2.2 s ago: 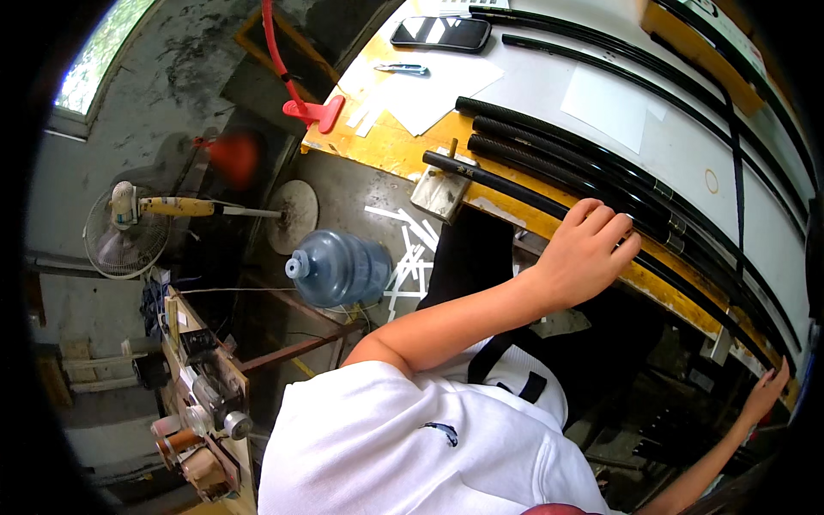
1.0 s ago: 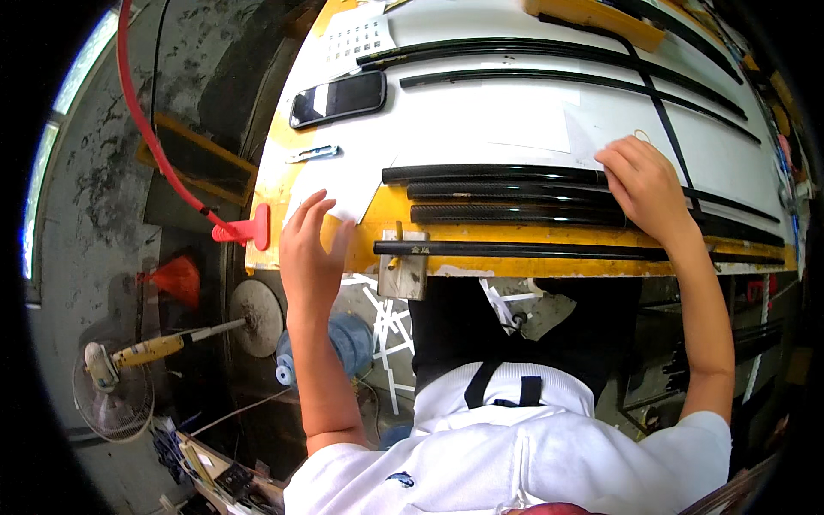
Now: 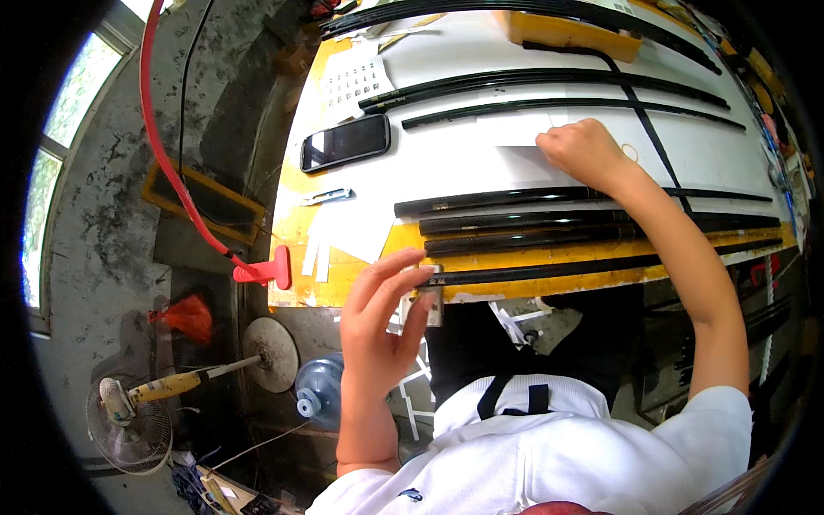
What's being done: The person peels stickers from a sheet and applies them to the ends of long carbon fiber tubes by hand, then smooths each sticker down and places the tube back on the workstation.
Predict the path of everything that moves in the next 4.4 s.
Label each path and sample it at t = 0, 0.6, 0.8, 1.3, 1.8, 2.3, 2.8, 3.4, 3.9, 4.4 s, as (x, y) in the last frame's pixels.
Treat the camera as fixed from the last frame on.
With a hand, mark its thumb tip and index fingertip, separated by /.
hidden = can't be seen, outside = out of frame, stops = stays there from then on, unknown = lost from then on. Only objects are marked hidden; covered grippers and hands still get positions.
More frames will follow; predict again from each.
large white sticker sheet: (530, 144) (590, 132) (616, 185) (653, 287) (585, 203) (481, 202) (493, 142) (499, 149) (512, 150) (488, 137)
narrow white sticker sheet: hidden hidden hidden (556, 110) (556, 110) (517, 112) (512, 107) (520, 110) (513, 105) (529, 139)
left hand: (425, 294)/(424, 270) (540, 253)/(511, 195) (559, 244)/(527, 189) (608, 236)/(592, 204) (510, 203)/(484, 190) (410, 237)/(408, 209) (431, 144)/(437, 134) (471, 146)/(455, 143) (481, 170)/(466, 155) (474, 164)/(473, 144)
right hand: (557, 151)/(555, 148) (665, 137)/(655, 140) (685, 171)/(670, 165) (665, 212)/(649, 190) (636, 182)/(620, 170) (558, 128)/(555, 119) (556, 122)/(545, 113) (551, 115)/(536, 109) (551, 112)/(540, 106) (571, 142)/(561, 139)

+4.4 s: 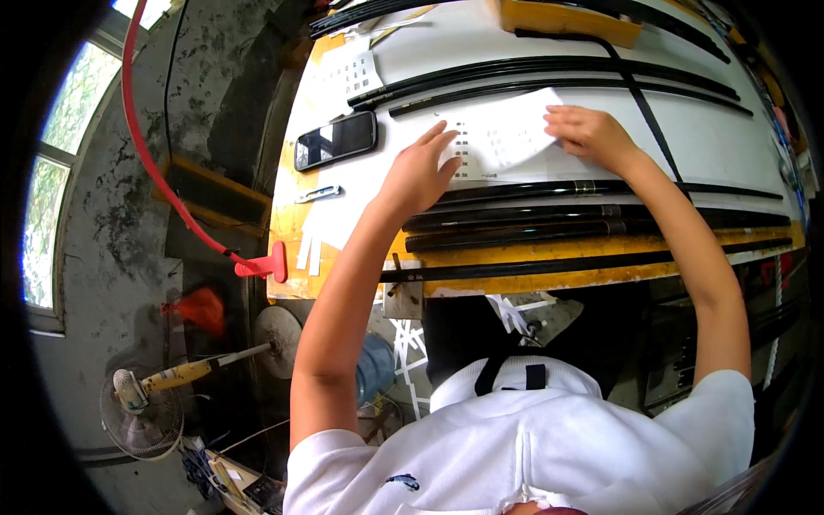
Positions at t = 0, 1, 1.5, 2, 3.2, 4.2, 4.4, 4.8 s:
narrow white sticker sheet: (518, 131) (520, 162) (520, 164) (521, 161) (523, 167) stops
clear sticker with two gold characters: hidden hidden hidden (511, 143) (467, 320) (444, 289) (436, 293) (433, 283)
left hand: (460, 159)/(460, 138) (491, 185)/(501, 170) (490, 186)/(501, 170) (493, 183)/(501, 169) (450, 326)/(444, 324) (384, 277)/(380, 268) (391, 285)/(389, 269) (410, 283)/(399, 287)
right hand: (564, 133)/(553, 131) (520, 147)/(514, 140) (517, 144)/(512, 137) (510, 135)/(514, 130) (489, 314)/(492, 307) (467, 289)/(463, 279) (460, 295)/(455, 285) (455, 285)/(450, 276)

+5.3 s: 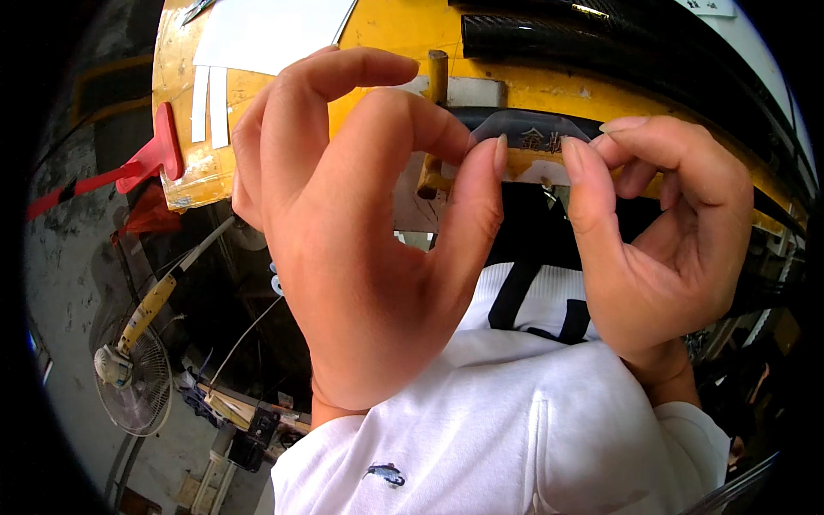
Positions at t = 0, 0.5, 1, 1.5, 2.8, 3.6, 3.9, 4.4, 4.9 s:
thin black carbon tube: (586, 127) (586, 127) (586, 127) (586, 127) (586, 127) (768, 368) (799, 332) (802, 306) (793, 261)
clear sticker with two gold characters: (534, 139) (534, 139) (535, 140) (536, 141) (558, 132) (672, 404) (723, 372) (748, 359) hidden
left hand: (483, 150)/(456, 155) (487, 142)/(456, 153) (485, 147)/(453, 155) (480, 149)/(449, 155) (467, 139)/(433, 151) (610, 435)/(626, 390) (671, 396)/(685, 371) (699, 390)/(718, 374) (693, 350)/(719, 325)
right hand: (574, 159)/(620, 122) (572, 157)/(612, 114) (575, 162)/(627, 120) (577, 161)/(622, 118) (567, 221)/(540, 132) unknown

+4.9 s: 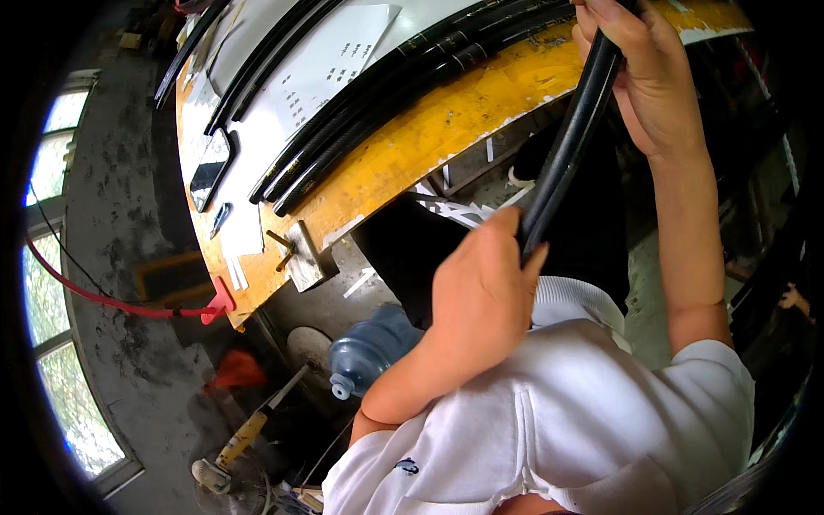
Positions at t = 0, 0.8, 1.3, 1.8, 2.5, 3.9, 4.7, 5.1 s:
thin black carbon tube: (601, 64) (631, 40) outside outside outside outside stops
left hand: (536, 255)/(515, 215) (543, 270)/(505, 202) (469, 161)/(433, 137) (303, 85)/(288, 83) (264, 119)/(257, 101) (246, 103)/(241, 99) (258, 93)/(249, 74) (261, 77)/(253, 68)
right hand: (590, 1)/(581, 2) (580, 41)/(584, 35) outside outside outside outside outside outside

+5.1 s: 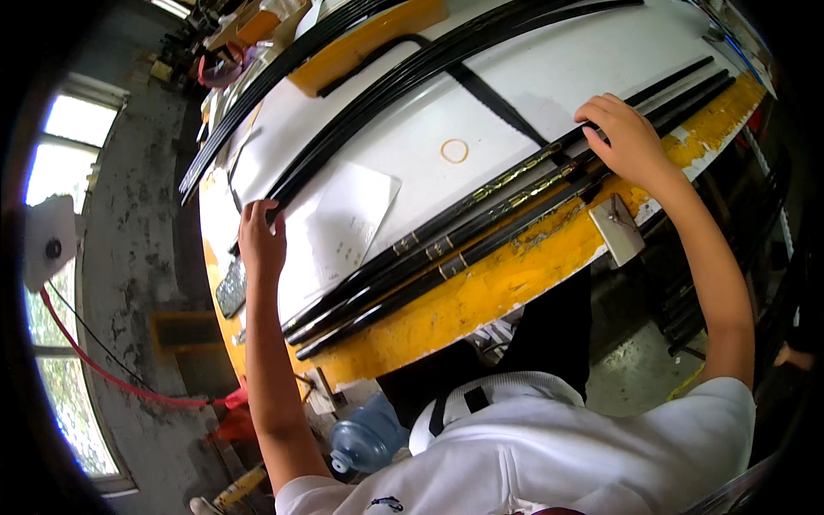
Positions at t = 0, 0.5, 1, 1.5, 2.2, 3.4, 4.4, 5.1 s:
clear sticker with gold script: hidden hidden hidden hidden hidden (374, 194) (358, 231) (541, 319)
thick black tube with gold bands: (439, 248) (441, 244) (408, 258) (401, 329) (394, 325) (394, 325) (394, 325) (396, 317)
thick black tube with gold bands: (406, 245) (406, 245) (406, 245) (406, 245) (424, 236) (438, 228) stops
left hand: (279, 215)/(271, 205) (325, 301)/(320, 288) (344, 316)/(330, 287) (351, 366)/(336, 338) (332, 306)/(317, 278) unknown
right hand: (594, 128)/(588, 116) (564, 148)/(545, 137) (601, 146)/(576, 129) (576, 228)/(549, 218) (440, 214)/(438, 191) (378, 204)/(373, 194) (353, 217)/(358, 207) (557, 322)/(560, 315)

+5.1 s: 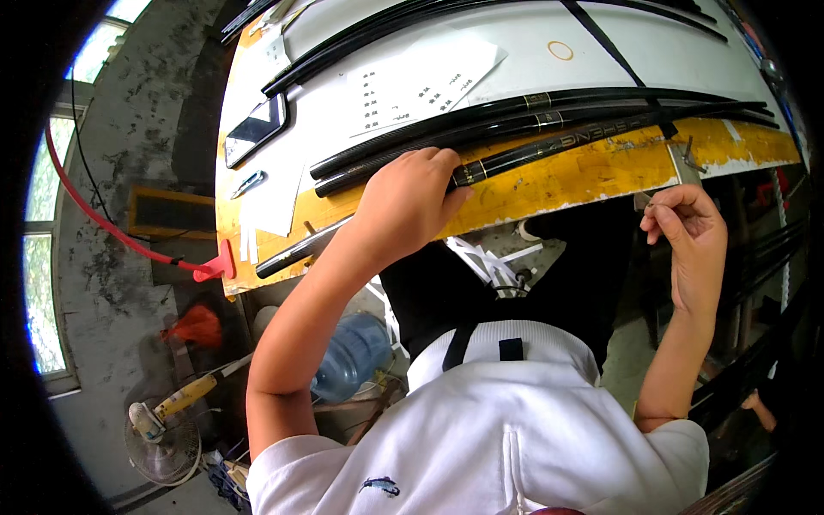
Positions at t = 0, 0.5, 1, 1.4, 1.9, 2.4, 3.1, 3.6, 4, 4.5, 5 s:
clear sticker with gold script: (642, 202) (640, 246) (629, 311) (618, 307) (609, 302) (618, 297) (621, 299) (618, 301) (618, 301) (621, 300) (627, 304)
thick black tube with gold bands: (474, 173) (575, 271) (620, 272) (614, 282) (612, 282) (621, 280) (626, 280) (624, 283) (624, 282) (624, 282) (602, 267)
left hand: (469, 193)/(450, 170) (571, 301)/(570, 272) (614, 331)/(618, 245) (609, 328)/(607, 248) (592, 317)/(608, 243) (604, 311)/(619, 245) (612, 313)/(625, 244) (611, 317)/(622, 245) (610, 311)/(624, 250) (608, 306)/(623, 264) (602, 311)/(603, 244)
right hand: (659, 206)/(661, 202) (666, 286)/(674, 279) (651, 316)/(664, 311) (638, 318)/(662, 313) (635, 314)/(655, 311) (641, 311)/(659, 305) (645, 311)/(662, 303) (644, 311)/(661, 301) (641, 315)/(656, 304) (646, 320)/(662, 308) (647, 329)/(666, 318)

